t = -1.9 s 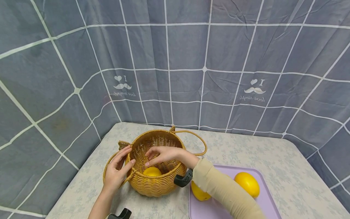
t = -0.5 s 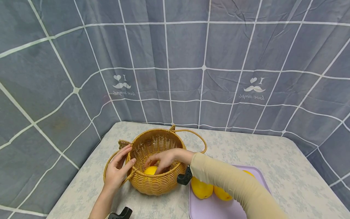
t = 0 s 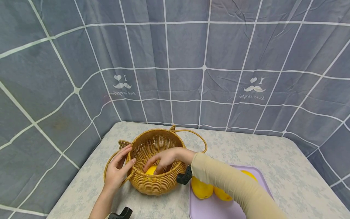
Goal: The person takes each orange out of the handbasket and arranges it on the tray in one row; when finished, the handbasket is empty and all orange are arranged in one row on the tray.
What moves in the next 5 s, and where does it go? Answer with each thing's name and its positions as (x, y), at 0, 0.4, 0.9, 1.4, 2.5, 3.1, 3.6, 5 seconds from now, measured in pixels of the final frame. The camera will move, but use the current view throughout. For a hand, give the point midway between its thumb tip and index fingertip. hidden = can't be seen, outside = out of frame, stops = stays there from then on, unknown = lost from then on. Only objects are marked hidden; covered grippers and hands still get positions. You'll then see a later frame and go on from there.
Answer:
yellow-orange oval fruit: (153, 171) (153, 171) (151, 170) (152, 169) (154, 167) (154, 167) (151, 159) (197, 144)
right hand: (147, 174) (146, 170) (146, 173) (149, 171) (150, 168) (151, 169) (148, 160) (196, 144)

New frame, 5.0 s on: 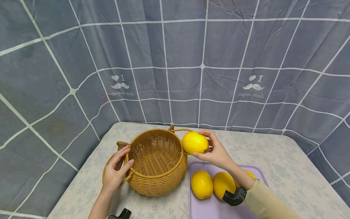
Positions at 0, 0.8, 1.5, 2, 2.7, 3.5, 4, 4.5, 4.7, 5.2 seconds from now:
yellow-orange oval fruit: (195, 144) (225, 146) (242, 153) (250, 159) (259, 163) (263, 169) (265, 173) (266, 177) stops
right hand: (195, 144) (226, 146) (244, 154) (253, 159) (262, 163) (266, 168) (268, 172) (267, 175) stops

